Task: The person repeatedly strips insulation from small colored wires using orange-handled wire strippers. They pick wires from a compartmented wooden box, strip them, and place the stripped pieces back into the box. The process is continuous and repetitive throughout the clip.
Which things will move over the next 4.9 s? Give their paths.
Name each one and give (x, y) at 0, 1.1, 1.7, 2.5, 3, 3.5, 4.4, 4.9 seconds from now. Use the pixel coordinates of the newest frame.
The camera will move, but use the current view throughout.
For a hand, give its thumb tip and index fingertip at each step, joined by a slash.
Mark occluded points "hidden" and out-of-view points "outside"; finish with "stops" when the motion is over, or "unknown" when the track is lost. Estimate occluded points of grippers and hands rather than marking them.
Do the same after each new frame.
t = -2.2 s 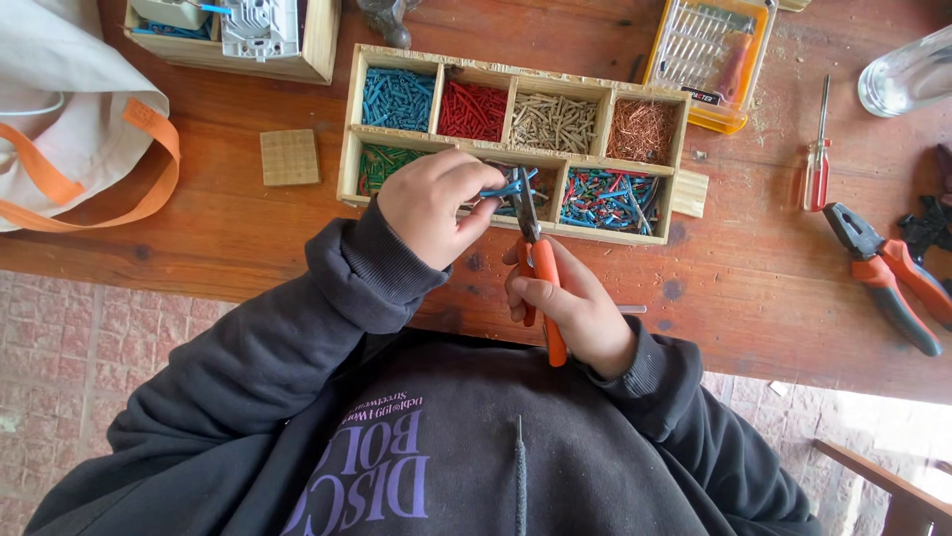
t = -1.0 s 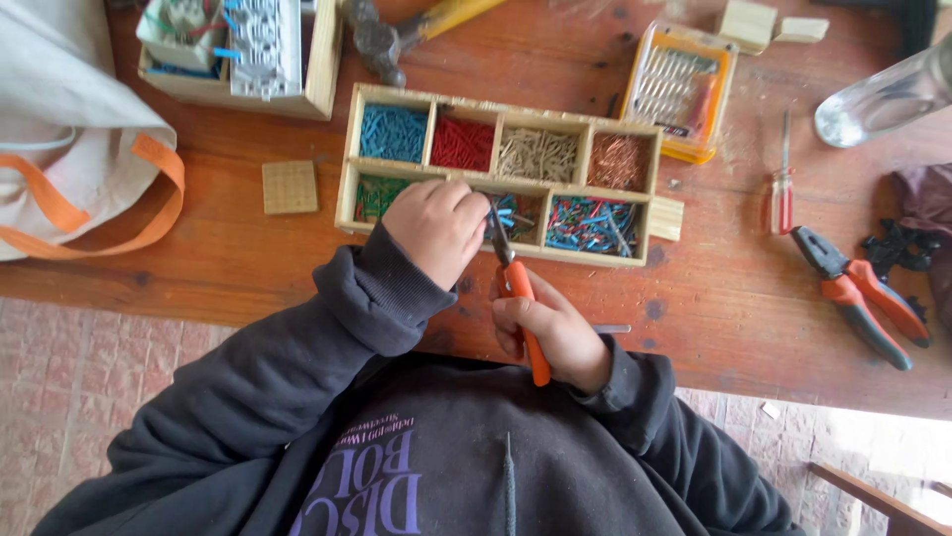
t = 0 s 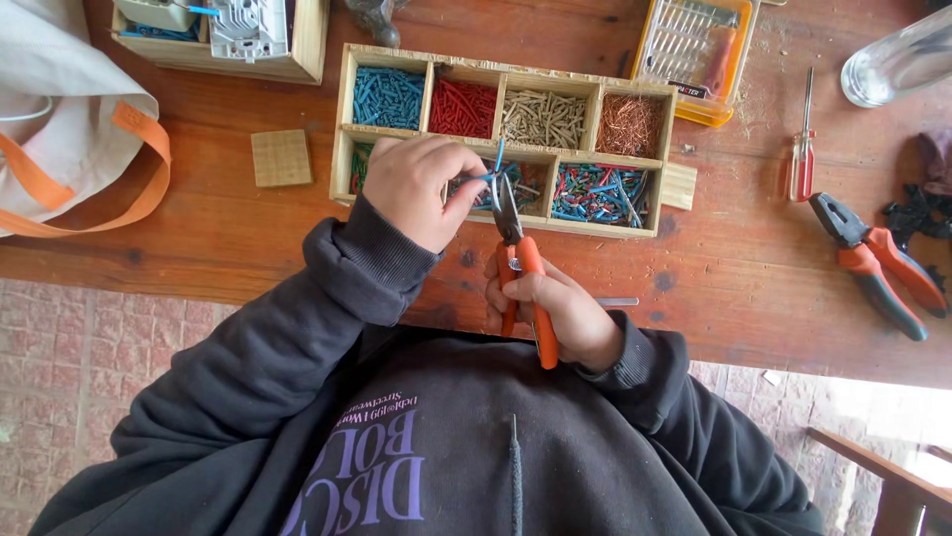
orange-handled wire cutters: (519, 253) (526, 256) (524, 264) (528, 260) (558, 297) (627, 303) (599, 291) (589, 287)
left hand: (483, 182)/(477, 177) (482, 178)/(480, 180) (481, 172)/(474, 180) (476, 179)/(472, 178) (526, 185)/(533, 169) (584, 187)/(585, 171) (578, 185)/(579, 179) (573, 174)/(565, 178)
right hand: (507, 293)/(483, 275) (502, 282)/(498, 286) (506, 297)/(490, 273) (517, 283)/(493, 266) (548, 351)/(507, 292) (617, 364)/(568, 287) (591, 336)/(552, 273) (578, 318)/(548, 273)

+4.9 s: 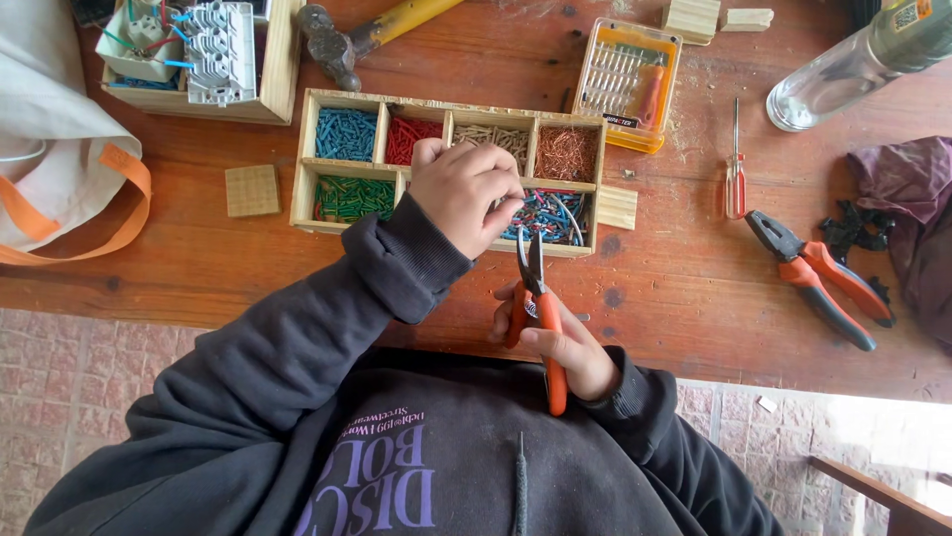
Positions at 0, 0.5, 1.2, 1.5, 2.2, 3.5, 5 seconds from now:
orange-handled wire cutters: (535, 304) (523, 301) (540, 310) (542, 307) (475, 278) (606, 290) (671, 286)
left hand: (515, 199)/(507, 203) (452, 211)/(439, 206) (543, 168)/(539, 181) (524, 190)/(515, 182) (441, 209)/(429, 214) (546, 214)/(544, 200) (549, 190)/(563, 173)
right hand: (522, 333)/(500, 293) (502, 332)/(490, 291) (521, 342)/(507, 298) (523, 336)/(504, 297) (457, 295)/(458, 310) (602, 320)/(561, 279) (634, 311)/(685, 254)

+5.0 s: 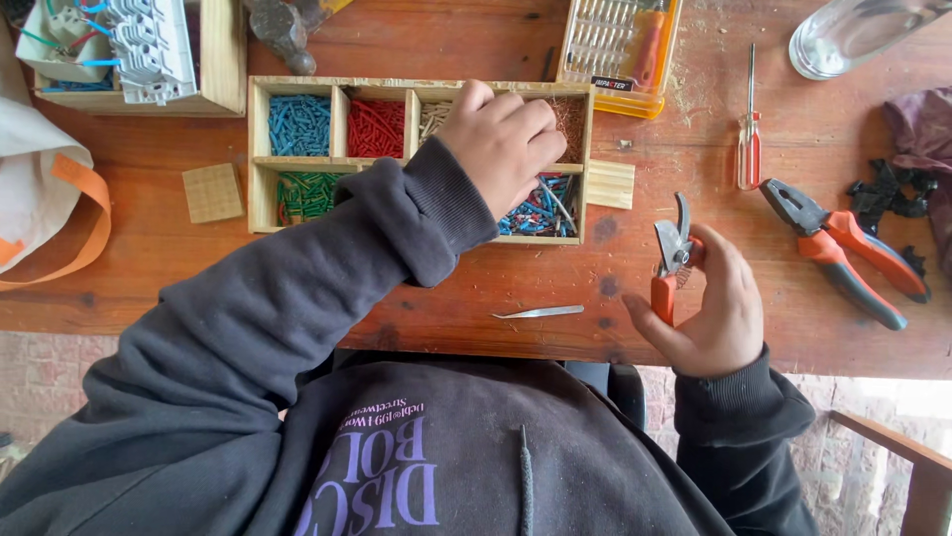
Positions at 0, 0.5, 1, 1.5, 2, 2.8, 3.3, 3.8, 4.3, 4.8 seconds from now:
orange-handled wire cutters: (672, 268) (639, 268) (636, 270) (571, 301) (467, 292) (455, 285) (460, 279) (461, 279) (591, 296) (585, 316)
short red wire: hidden hidden hidden (501, 206) (406, 218) (412, 223) (416, 226) (410, 211) hidden hidden
left hand: (533, 167)/(547, 147) (536, 132)/(527, 160) (535, 143)/(534, 163) (488, 219)/(493, 211) (394, 220)/(395, 220) (393, 200)/(384, 223) (413, 218)/(396, 226) (405, 209)/(398, 206) (521, 181)/(525, 189) (525, 172)/(518, 185)
right hand: (632, 297)/(688, 232) (608, 302)/(648, 237) (598, 302)/(647, 233) (545, 344)/(567, 261) (449, 323)/(452, 303) (432, 301)/(450, 340) (452, 296)/(436, 302) (462, 299)/(439, 305) (597, 348)/(539, 280) (585, 361)/(540, 285)

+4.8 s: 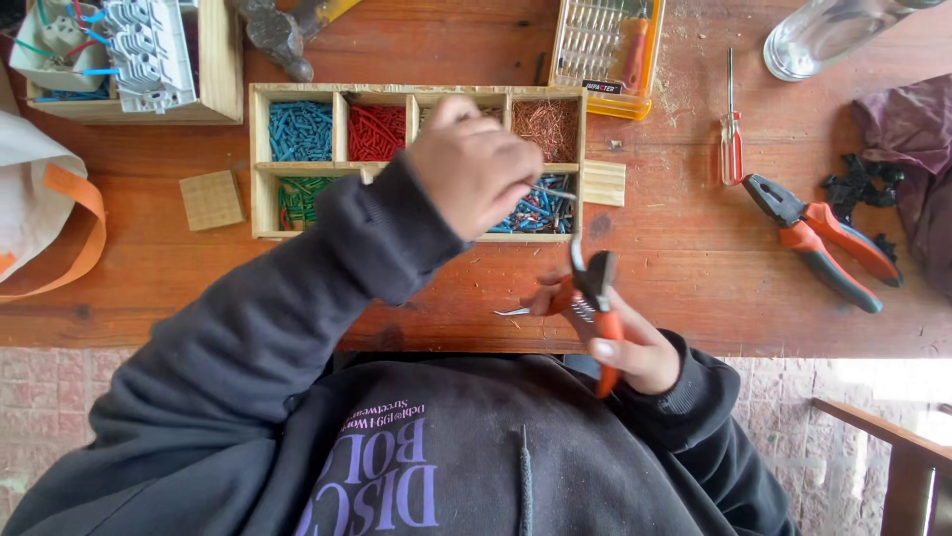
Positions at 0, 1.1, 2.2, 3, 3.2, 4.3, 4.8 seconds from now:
orange-handled wire cutters: (592, 307) (463, 274) (481, 308) (555, 318) (546, 314) (447, 275) (453, 278)
curved gray-white wire: (553, 192) (411, 207) hidden hidden hidden hidden hidden
left hand: (528, 172)/(522, 184) (407, 204)/(400, 207) (396, 193)/(411, 174) (540, 210)/(544, 200) (519, 182)/(542, 161) (403, 213)/(401, 216) (407, 213)/(396, 221)
right hand: (595, 349)/(546, 279) (455, 300)/(432, 280) (471, 336)/(449, 325) (551, 368)/(517, 333) (539, 355)/(508, 330) (439, 291)/(431, 315) (443, 312)/(419, 299)

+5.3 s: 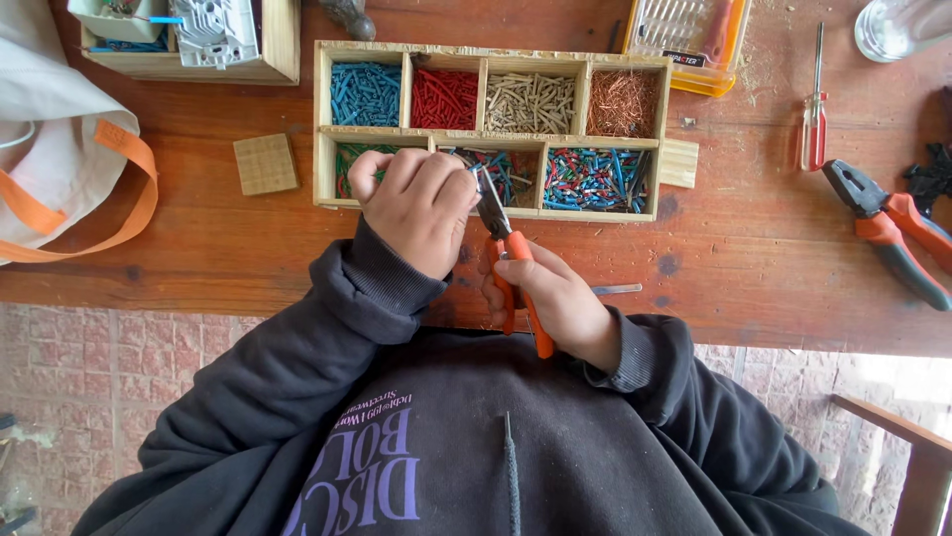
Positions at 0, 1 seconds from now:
orange-handled wire cutters: (507, 249) (546, 269)
short blue wire: (478, 197) (479, 166)
left hand: (467, 180)/(462, 200) (479, 165)/(462, 166)
right hand: (496, 264)/(485, 284) (537, 299)/(507, 263)

